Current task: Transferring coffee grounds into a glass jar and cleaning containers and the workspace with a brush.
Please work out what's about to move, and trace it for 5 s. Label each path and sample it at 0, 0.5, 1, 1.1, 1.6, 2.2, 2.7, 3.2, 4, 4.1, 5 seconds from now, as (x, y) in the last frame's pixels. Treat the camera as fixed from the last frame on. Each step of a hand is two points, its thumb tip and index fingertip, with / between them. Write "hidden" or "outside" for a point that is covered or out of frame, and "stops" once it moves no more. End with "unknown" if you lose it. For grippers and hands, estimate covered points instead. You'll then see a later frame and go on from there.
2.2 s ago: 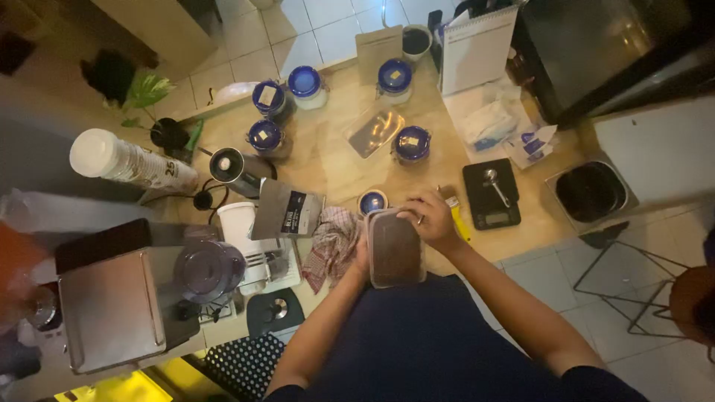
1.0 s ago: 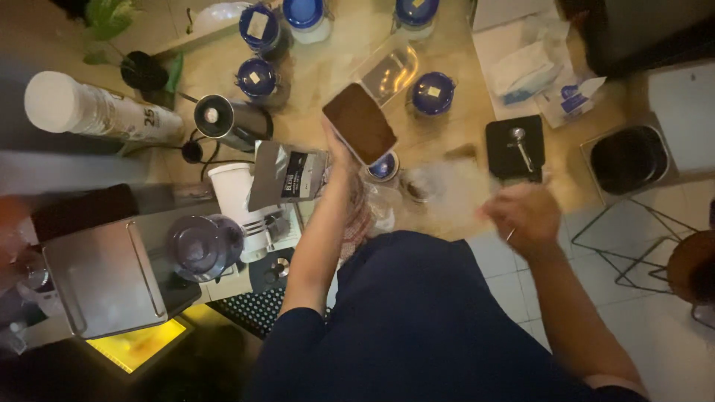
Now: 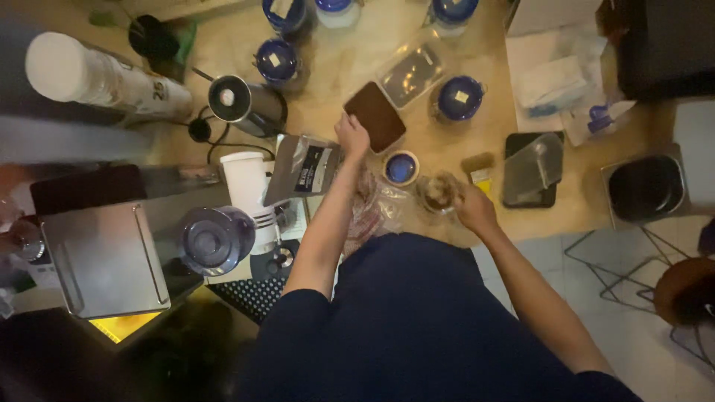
rectangular plastic tub of coffee grounds: (375, 116) (394, 128) stops
glass jar with hinged blue lid: (438, 193) (446, 198) (443, 191) (436, 189) (379, 169) (388, 163) (410, 161) (418, 166) (399, 168) (399, 169) (389, 160)
small metal spoon: hidden hidden hidden hidden (415, 182) (419, 177) (409, 184) (447, 177) (412, 186) (415, 176) (394, 194)
left hand: (354, 114)/(346, 112) (371, 148)/(359, 137) (396, 184)/(393, 169) (397, 179)/(404, 166) (339, 150)/(358, 145) (334, 145)/(367, 124) (359, 144)/(392, 128) (371, 154)/(408, 136) (336, 153)/(379, 131) (339, 155)/(382, 131) (321, 144)/(369, 121)
right hand: (457, 197)/(455, 189) (465, 202)/(469, 193) (468, 197)/(470, 179) (455, 196)/(460, 172) (428, 185)/(429, 184) (432, 203)/(424, 190) (413, 202)/(410, 188) (443, 194)/(438, 179) (419, 204)/(415, 196) (417, 194)/(411, 182) (397, 216)/(395, 207)

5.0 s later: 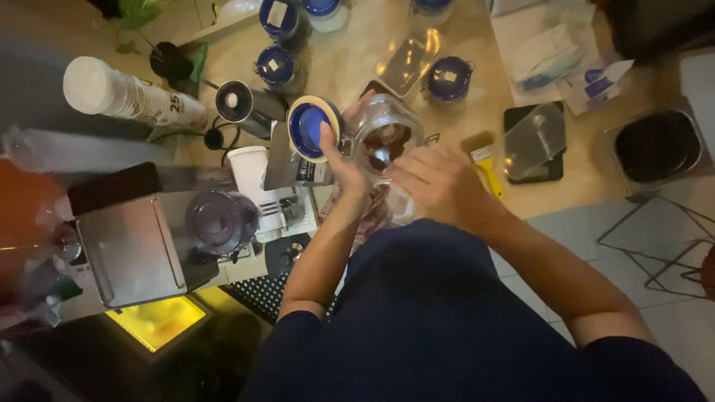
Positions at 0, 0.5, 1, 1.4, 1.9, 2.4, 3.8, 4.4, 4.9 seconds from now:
glass jar with hinged blue lid: (383, 136) (378, 136) (375, 143) (374, 141) (370, 134) (370, 137) (366, 133) (370, 143) (378, 161)
small metal spoon: (385, 160) (380, 162) (388, 139) (383, 138) (377, 140) hidden (374, 155) (388, 150) (412, 137)
left hand: (319, 126)/(362, 101) (312, 136)/(348, 107) (309, 142)/(344, 113) (311, 137)/(341, 107) (309, 133)/(341, 105) (317, 133)/(346, 107) (312, 132)/(334, 109) (323, 138)/(347, 119) (346, 146)/(339, 140)
right hand: (390, 180)/(388, 173) (381, 178)/(379, 170) (396, 158)/(382, 144) (392, 158)/(382, 144) (380, 169)/(365, 158) (393, 150)/(387, 141) (392, 158)/(385, 152) (403, 148)/(395, 148) (427, 134)/(421, 132)

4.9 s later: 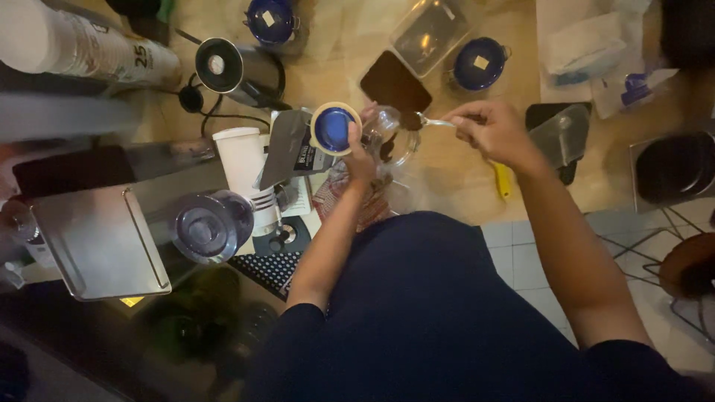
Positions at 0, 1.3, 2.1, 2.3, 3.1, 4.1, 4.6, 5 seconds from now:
small metal spoon: (436, 122) (452, 101) (401, 154) (394, 155) (399, 170) (381, 172) (386, 170) (396, 146)
left hand: (353, 117)/(345, 107) (336, 117)/(352, 110) (341, 121)/(371, 111) (345, 125)/(376, 112) (325, 131)/(368, 103) (308, 126)/(335, 103) (327, 119)/(368, 94) (325, 106)/(341, 93)
right hand: (454, 121)/(447, 117) (471, 116)/(473, 111) (424, 164)/(411, 158) (416, 169)/(400, 163) (410, 177)/(409, 176) (395, 177)/(396, 172) (404, 163)/(401, 156) (411, 158)/(412, 150)

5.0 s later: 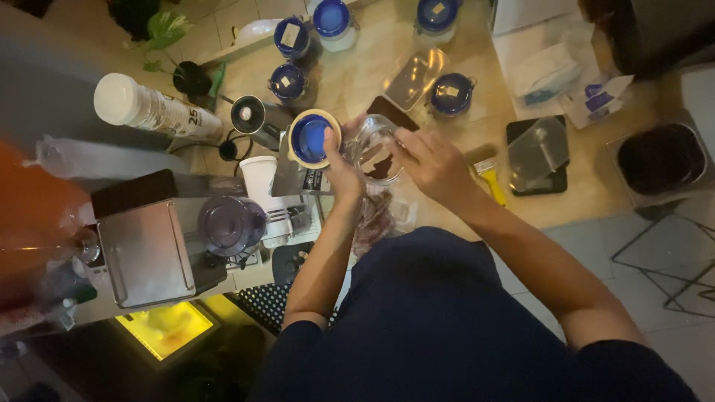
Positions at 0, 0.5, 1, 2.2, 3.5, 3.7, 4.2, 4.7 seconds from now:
small metal spoon: (381, 142) (386, 140) (377, 160) (381, 149) (373, 168) (374, 170) (393, 155) (383, 180)
left hand: (329, 126)/(342, 120) (327, 125)/(348, 119) (347, 123)/(353, 123) (330, 138)/(344, 125) (317, 142)/(353, 123) (315, 143)/(345, 126) (321, 148)/(354, 132) (329, 161)/(339, 134)
right hand: (394, 150)/(394, 145) (396, 149)/(396, 145) (395, 157)/(400, 157) (398, 158)/(393, 154) (387, 170)/(375, 162) (392, 166)/(388, 161) (401, 161)/(396, 161) (391, 182)/(388, 180)

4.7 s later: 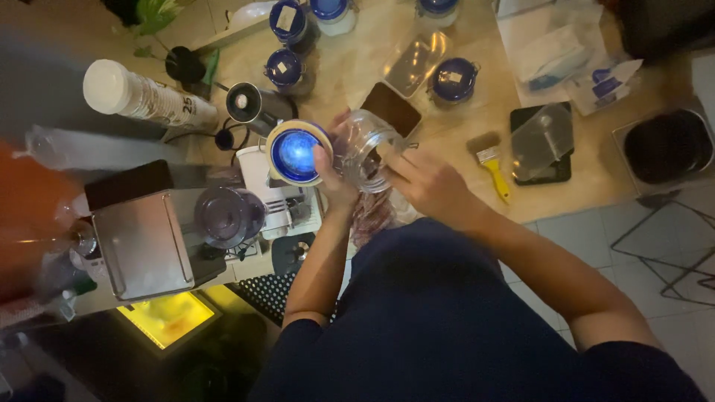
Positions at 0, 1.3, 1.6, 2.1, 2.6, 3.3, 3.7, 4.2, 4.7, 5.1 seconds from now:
glass jar with hinged blue lid: (370, 148) (364, 142) (369, 141) (366, 146) (363, 162) (372, 168) (371, 171) (377, 136) (386, 127) (384, 132)
small metal spoon: (379, 168) (370, 167) (377, 157) (386, 146) (419, 122) (406, 124) (416, 104) (413, 137) (392, 153) (393, 144)
left hand: (324, 149)/(334, 120) (316, 149)/(328, 122) (323, 146)/(333, 116) (321, 146)/(336, 124) (328, 154)/(320, 146) (332, 160)/(355, 149) (325, 159)/(342, 146) (333, 116)/(349, 110) (346, 108)/(369, 101) (340, 109)/(362, 103)
right hand: (387, 170)/(384, 168) (383, 173)/(374, 167) (378, 162)/(376, 158) (395, 147)/(390, 144) (436, 123)/(430, 121) (426, 134)/(407, 124) (427, 120)/(418, 108) (422, 142)/(424, 133) (395, 153)/(391, 151) (401, 150)/(401, 149)

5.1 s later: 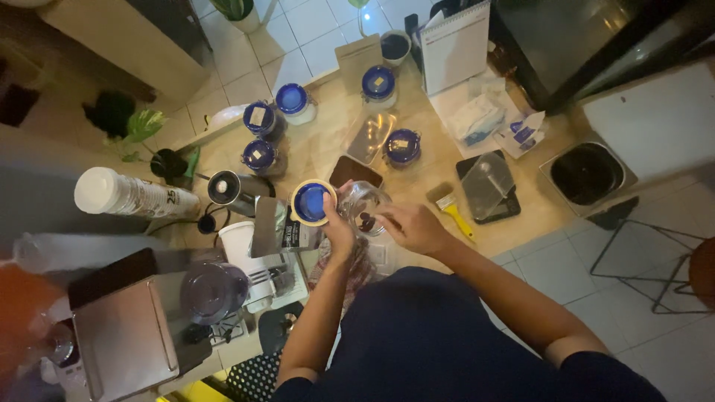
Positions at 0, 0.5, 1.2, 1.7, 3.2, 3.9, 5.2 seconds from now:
glass jar with hinged blue lid: (364, 207) (371, 204) (375, 206) (369, 205) (359, 208) (353, 205) (351, 228)
small metal spoon: (373, 218) (372, 221) (372, 207) (382, 215) (372, 210) (359, 221) (389, 201)
left hand: (322, 192)/(342, 184) (330, 190)/(354, 183) (334, 185)/(348, 182) (328, 185)/(335, 181) (321, 205)/(329, 183) (331, 196)/(326, 182) (311, 222)/(322, 213)
right hand: (381, 222)/(381, 221) (380, 223)/(373, 219) (387, 216)/(373, 212) (390, 225)/(376, 223) (392, 230)/(377, 213) (375, 225)/(359, 225) (406, 203)/(397, 197)

